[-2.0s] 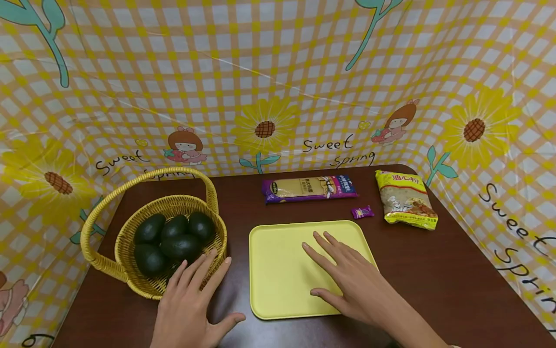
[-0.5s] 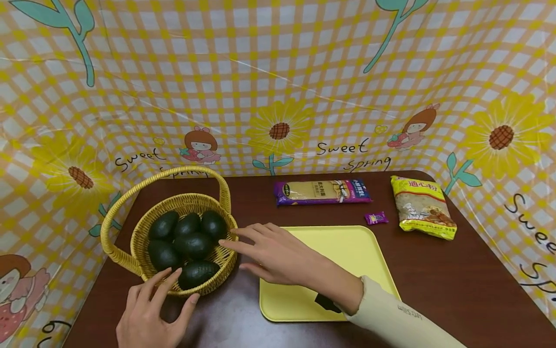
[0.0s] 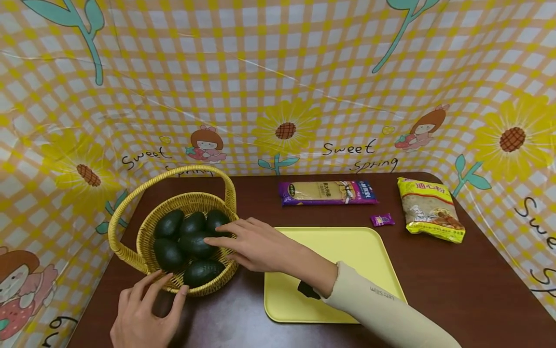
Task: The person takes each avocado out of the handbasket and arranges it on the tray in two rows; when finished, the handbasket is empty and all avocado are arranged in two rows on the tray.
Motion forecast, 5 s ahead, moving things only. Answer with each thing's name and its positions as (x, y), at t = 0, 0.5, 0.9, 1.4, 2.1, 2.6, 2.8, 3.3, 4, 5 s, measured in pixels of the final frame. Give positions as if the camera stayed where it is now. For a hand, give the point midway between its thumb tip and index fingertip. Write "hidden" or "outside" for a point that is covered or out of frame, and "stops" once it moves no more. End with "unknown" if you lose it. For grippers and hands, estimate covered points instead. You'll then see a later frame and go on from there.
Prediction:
dark green avocado: (197, 246) (197, 246) (197, 246) (197, 246) (197, 246) (199, 243) (200, 241) (211, 236) (223, 235) (248, 236)
right hand: (233, 248) (222, 244) (217, 241) (212, 245) (212, 247) (213, 245) (215, 244) (223, 237) (234, 236) (258, 236)

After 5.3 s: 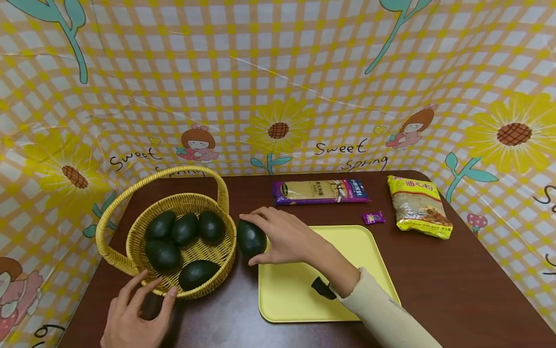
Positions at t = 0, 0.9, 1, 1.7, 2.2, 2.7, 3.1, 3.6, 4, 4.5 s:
dark green avocado: (251, 239) (268, 244) stops
right hand: (260, 238) (277, 243) (277, 244) (279, 245) (281, 244) (280, 243) (272, 238) (258, 235) (248, 235) (238, 234)

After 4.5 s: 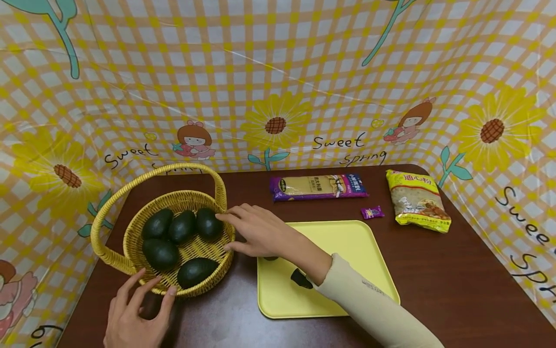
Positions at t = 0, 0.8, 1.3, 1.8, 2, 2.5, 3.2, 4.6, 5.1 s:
right hand: (236, 232) (224, 226) (219, 223) (216, 222) (214, 223) (215, 225) (219, 233) (224, 232) (227, 232)

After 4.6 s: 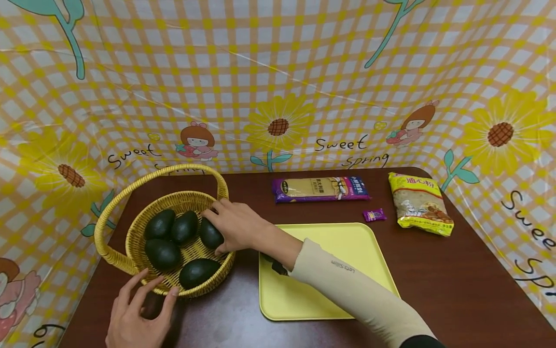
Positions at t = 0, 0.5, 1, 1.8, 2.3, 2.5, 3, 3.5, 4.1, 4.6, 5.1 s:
dark green avocado: (212, 232) (217, 232) (226, 230) (238, 234) (246, 241) (247, 245) (254, 256) (261, 267) (265, 277) (271, 284) (274, 289)
right hand: (226, 233) (229, 233) (237, 231) (248, 235) (255, 242) (258, 244) (265, 255) (271, 268) (274, 277) (279, 284) (283, 288)

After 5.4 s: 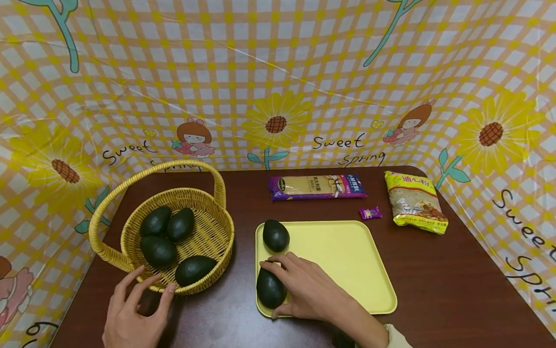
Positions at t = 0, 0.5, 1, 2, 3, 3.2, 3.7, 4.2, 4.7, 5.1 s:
right hand: (280, 286) (279, 286) (279, 285) (268, 273) (248, 266) (243, 266) (231, 262) (222, 264) (215, 264) (208, 266)

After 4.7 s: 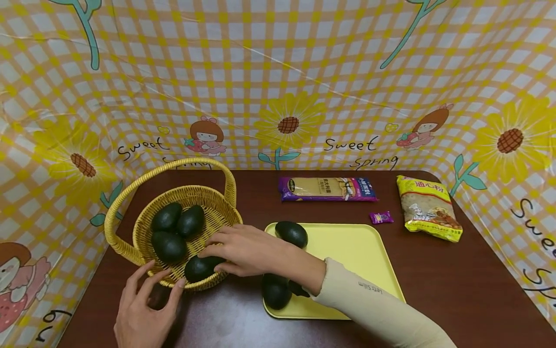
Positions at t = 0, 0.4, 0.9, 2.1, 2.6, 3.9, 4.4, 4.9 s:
dark green avocado: (202, 268) (202, 268) (202, 268) (200, 263) (199, 260) (205, 245) (213, 239) (223, 235)
right hand: (224, 262) (218, 264) (213, 268) (211, 265) (210, 262) (219, 247) (224, 239) (235, 236)

